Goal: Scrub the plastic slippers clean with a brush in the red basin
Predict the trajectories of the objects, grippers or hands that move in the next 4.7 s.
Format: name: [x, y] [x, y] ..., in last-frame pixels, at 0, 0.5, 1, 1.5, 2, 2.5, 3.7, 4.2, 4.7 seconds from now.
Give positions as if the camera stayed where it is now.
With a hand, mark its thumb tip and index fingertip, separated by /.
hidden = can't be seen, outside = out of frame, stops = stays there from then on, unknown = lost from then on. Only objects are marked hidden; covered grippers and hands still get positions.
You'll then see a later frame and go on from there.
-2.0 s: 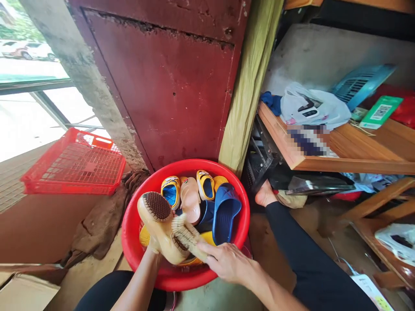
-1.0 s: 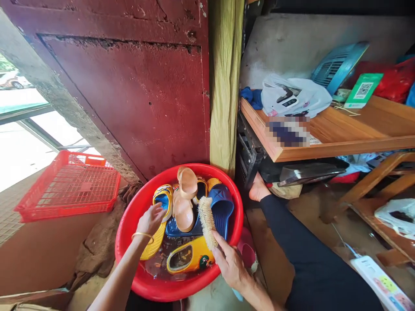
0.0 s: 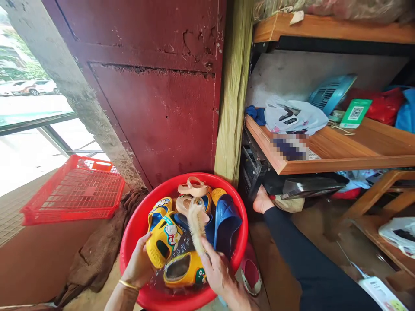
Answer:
scrub brush with blue handle: [198, 230] [179, 223] [178, 226] [179, 231] [168, 247] [194, 226] [187, 243] [193, 244] [235, 228]
yellow slipper with teal insole: [164, 241] [153, 234] [146, 237] [153, 229] [153, 231] [160, 246] [161, 233] [175, 236] [179, 199]
left hand: [160, 236]/[169, 231] [157, 233]/[167, 222] [154, 231]/[166, 224] [160, 237]/[162, 233] [159, 234]/[164, 236] [170, 233]/[174, 225] [171, 227]/[178, 220] [176, 229]/[182, 222] [169, 193]/[174, 193]
right hand: [204, 259]/[196, 241] [186, 246]/[178, 234] [185, 248]/[176, 230] [193, 250]/[182, 236] [191, 257]/[179, 243] [207, 252]/[196, 234] [180, 243]/[174, 232] [191, 252]/[184, 238] [233, 257]/[235, 225]

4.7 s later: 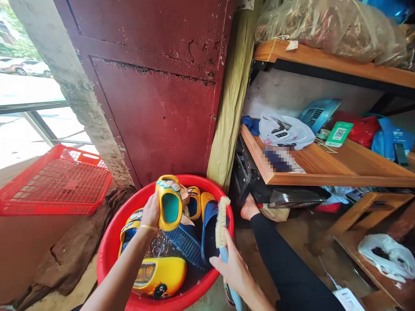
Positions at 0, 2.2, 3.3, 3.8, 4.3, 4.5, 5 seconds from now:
scrub brush with blue handle: [222, 235] [203, 214] [205, 213] [200, 216] [220, 203] [217, 201] [177, 217]
yellow slipper with teal insole: [169, 202] [147, 210] [150, 211] [157, 217] [156, 222] [156, 221] [162, 227]
dark blue plastic slipper: [210, 230] [210, 204] hidden [208, 201] [208, 201] [208, 201] [156, 212]
left hand: [160, 194]/[165, 195] [157, 218]/[147, 224] [161, 222]/[146, 225] [169, 232]/[161, 233] [153, 230]/[149, 236] [158, 226]/[160, 234] [151, 227]/[151, 221]
right hand: [217, 264]/[222, 232] [209, 237]/[206, 212] [207, 235]/[208, 211] [205, 241]/[204, 214] [213, 217]/[219, 193] [205, 215]/[212, 191] [184, 241]/[185, 215]

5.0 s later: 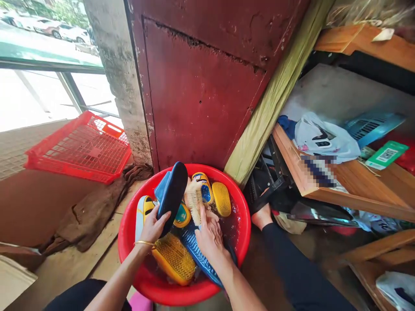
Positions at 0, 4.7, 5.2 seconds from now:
scrub brush with blue handle: [196, 207] [191, 214] [193, 221]
dark blue plastic slipper: [171, 197] [177, 239] [177, 238]
left hand: [173, 213]/[171, 206] [178, 226]/[179, 223] unknown
right hand: [201, 233]/[204, 208] [201, 236]/[194, 225] [202, 241]/[194, 230]

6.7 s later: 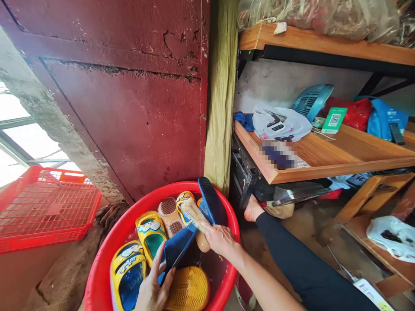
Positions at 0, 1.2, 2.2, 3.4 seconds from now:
scrub brush with blue handle: [196, 218] [210, 218] [156, 251] [179, 260]
dark blue plastic slipper: [176, 250] [138, 225] stops
yellow closed-toe slipper: [187, 289] [199, 277] [148, 272] [122, 261]
left hand: [172, 270]/[164, 248] [179, 308]/[190, 265] [154, 266]/[161, 251] [125, 250]/[134, 238]
right hand: [206, 233]/[199, 222] [214, 237]/[212, 224] [174, 276]/[162, 258] [197, 289]/[181, 275]

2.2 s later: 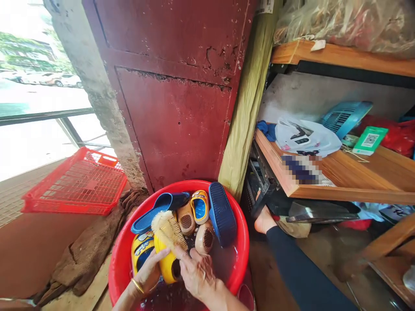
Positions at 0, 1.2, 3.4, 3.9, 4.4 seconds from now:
scrub brush with blue handle: [172, 237] [191, 251] [179, 235] [202, 271] [197, 230]
yellow closed-toe slipper: [168, 251] [153, 235] [171, 239] [164, 235] [166, 242]
left hand: [170, 249]/[176, 238] [149, 229]/[156, 220] [169, 229]/[172, 224] [157, 225]/[169, 222] [163, 227]/[177, 225]
right hand: [185, 264]/[176, 245] [204, 283]/[191, 265] [186, 261]/[178, 244] [230, 292]/[213, 281] [212, 250]/[201, 238]

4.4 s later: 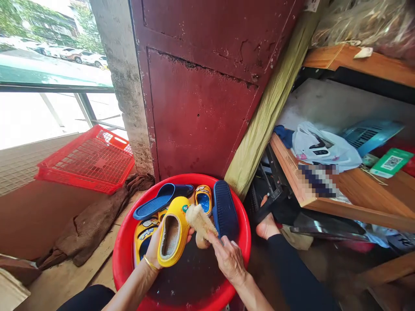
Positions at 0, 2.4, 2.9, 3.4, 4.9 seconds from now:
scrub brush with blue handle: [204, 225] hidden hidden [202, 232] [215, 248]
yellow closed-toe slipper: [174, 231] [220, 248] [220, 250] [193, 192] [182, 201]
left hand: [171, 216]/[184, 217] [210, 257]/[208, 224] [211, 284]/[202, 227] [189, 190]/[181, 192] [185, 279]/[189, 261]

